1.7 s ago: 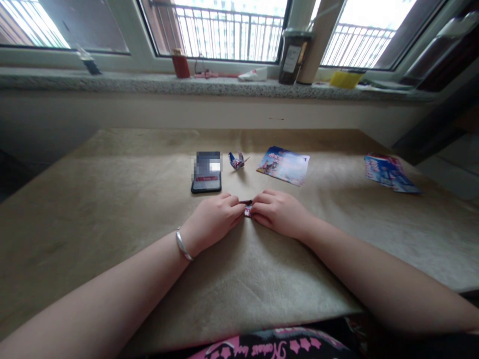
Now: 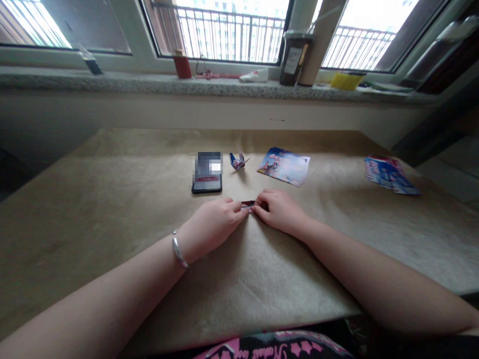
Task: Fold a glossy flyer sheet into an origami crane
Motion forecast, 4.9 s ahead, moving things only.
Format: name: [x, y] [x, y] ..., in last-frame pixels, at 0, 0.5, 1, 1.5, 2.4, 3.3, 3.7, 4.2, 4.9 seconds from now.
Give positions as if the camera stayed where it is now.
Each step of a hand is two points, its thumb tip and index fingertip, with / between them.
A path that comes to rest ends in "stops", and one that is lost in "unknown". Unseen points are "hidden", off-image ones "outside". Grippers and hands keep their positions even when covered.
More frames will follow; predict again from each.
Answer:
left hand: [240, 218]/[247, 214] [242, 217]/[247, 214] [244, 217]/[248, 213] [242, 216]/[241, 218] [240, 217]/[234, 221] [241, 217]/[246, 214] [238, 214]/[236, 220] [240, 217]/[243, 213] [243, 214]/[247, 213]
right hand: [254, 208]/[258, 211] [255, 209]/[258, 209] [257, 212]/[256, 214] [258, 213]/[256, 214] [266, 213]/[263, 217] [262, 212]/[260, 214] [268, 213]/[265, 216] [260, 212]/[259, 209] [256, 211]/[255, 211]

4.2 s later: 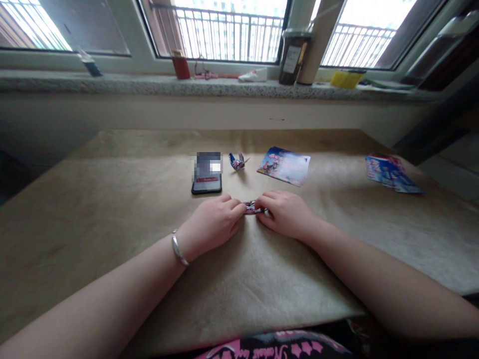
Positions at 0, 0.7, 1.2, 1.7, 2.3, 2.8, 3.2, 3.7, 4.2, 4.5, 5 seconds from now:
left hand: [238, 219]/[241, 215] [241, 217]/[245, 215] [240, 216]/[249, 208] [242, 215]/[251, 207] [243, 214]/[252, 205] [247, 213]/[247, 211] [247, 215]/[244, 214] [241, 214]/[236, 217] stops
right hand: [258, 214]/[258, 211] [255, 213]/[254, 213] [256, 204]/[252, 207] [254, 201]/[252, 204] [255, 202]/[252, 201] [252, 211]/[251, 209] [252, 214]/[253, 212] [255, 213]/[255, 213] [254, 212]/[254, 212] [259, 212]/[258, 212] [267, 211]/[266, 212]

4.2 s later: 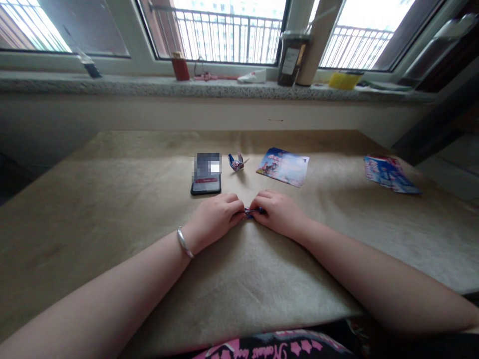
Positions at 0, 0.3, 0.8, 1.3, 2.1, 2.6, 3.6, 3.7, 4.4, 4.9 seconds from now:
left hand: [244, 215]/[239, 216] [244, 215]/[237, 217] [241, 215]/[237, 218] [237, 207]/[238, 208] [241, 213]/[247, 209] [241, 213]/[245, 210] [241, 218]/[248, 214] [242, 219]/[249, 215] [245, 225]/[253, 212] [247, 232]/[255, 215]
right hand: [253, 213]/[252, 212] [257, 212]/[256, 212] [265, 211]/[264, 212] [265, 210]/[258, 203] [257, 206]/[255, 205] [253, 210]/[249, 206] [252, 215]/[253, 217] [253, 214]/[253, 216] [256, 209]/[254, 212] [256, 209]/[254, 210]

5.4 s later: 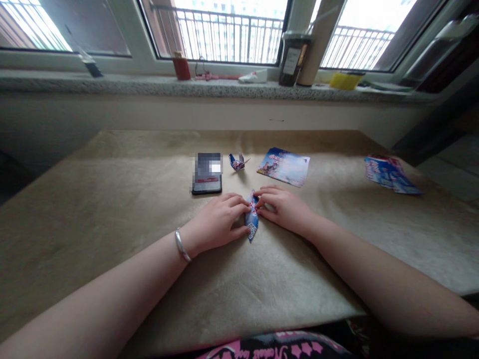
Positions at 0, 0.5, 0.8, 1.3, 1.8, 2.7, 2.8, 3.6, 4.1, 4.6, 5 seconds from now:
left hand: [249, 229]/[251, 213] [247, 220]/[249, 215] [245, 220]/[249, 216] [245, 218]/[248, 218] [244, 218]/[249, 217] [245, 221]/[244, 219] [245, 219]/[244, 218] [246, 217]/[241, 218] [246, 218]/[241, 218] [246, 218]/[245, 218] [246, 213]/[243, 214]
right hand: [257, 211]/[257, 210] [259, 214]/[254, 214] [256, 215]/[253, 216] [256, 220]/[258, 220] [258, 216]/[254, 219] stops

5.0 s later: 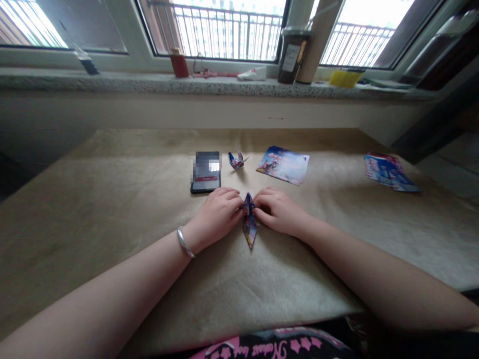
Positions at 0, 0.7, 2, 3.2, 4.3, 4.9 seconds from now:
left hand: [245, 210]/[242, 212] [245, 211]/[242, 213] [247, 211]/[246, 213] [246, 217]/[253, 213] [245, 218]/[244, 218] [243, 217]/[244, 217]

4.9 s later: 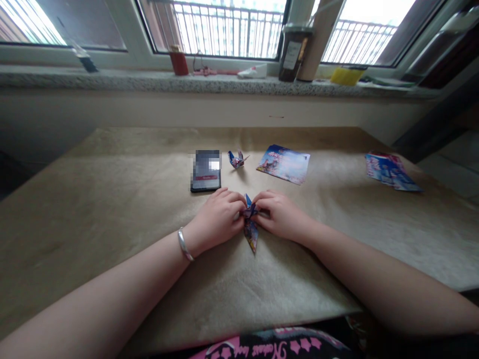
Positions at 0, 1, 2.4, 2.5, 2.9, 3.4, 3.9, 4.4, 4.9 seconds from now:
left hand: [244, 217]/[245, 217] [245, 216]/[244, 215] [248, 215]/[255, 209] [249, 214]/[256, 209] [248, 215]/[256, 209] [248, 217]/[257, 210] [242, 225]/[258, 217] stops
right hand: [254, 217]/[252, 218] [257, 206]/[261, 210] [260, 206]/[260, 204] [259, 206]/[260, 205] [261, 205]/[260, 205] [258, 209]/[258, 208] [257, 210]/[257, 206] [258, 210]/[259, 207] [258, 210]/[259, 201]

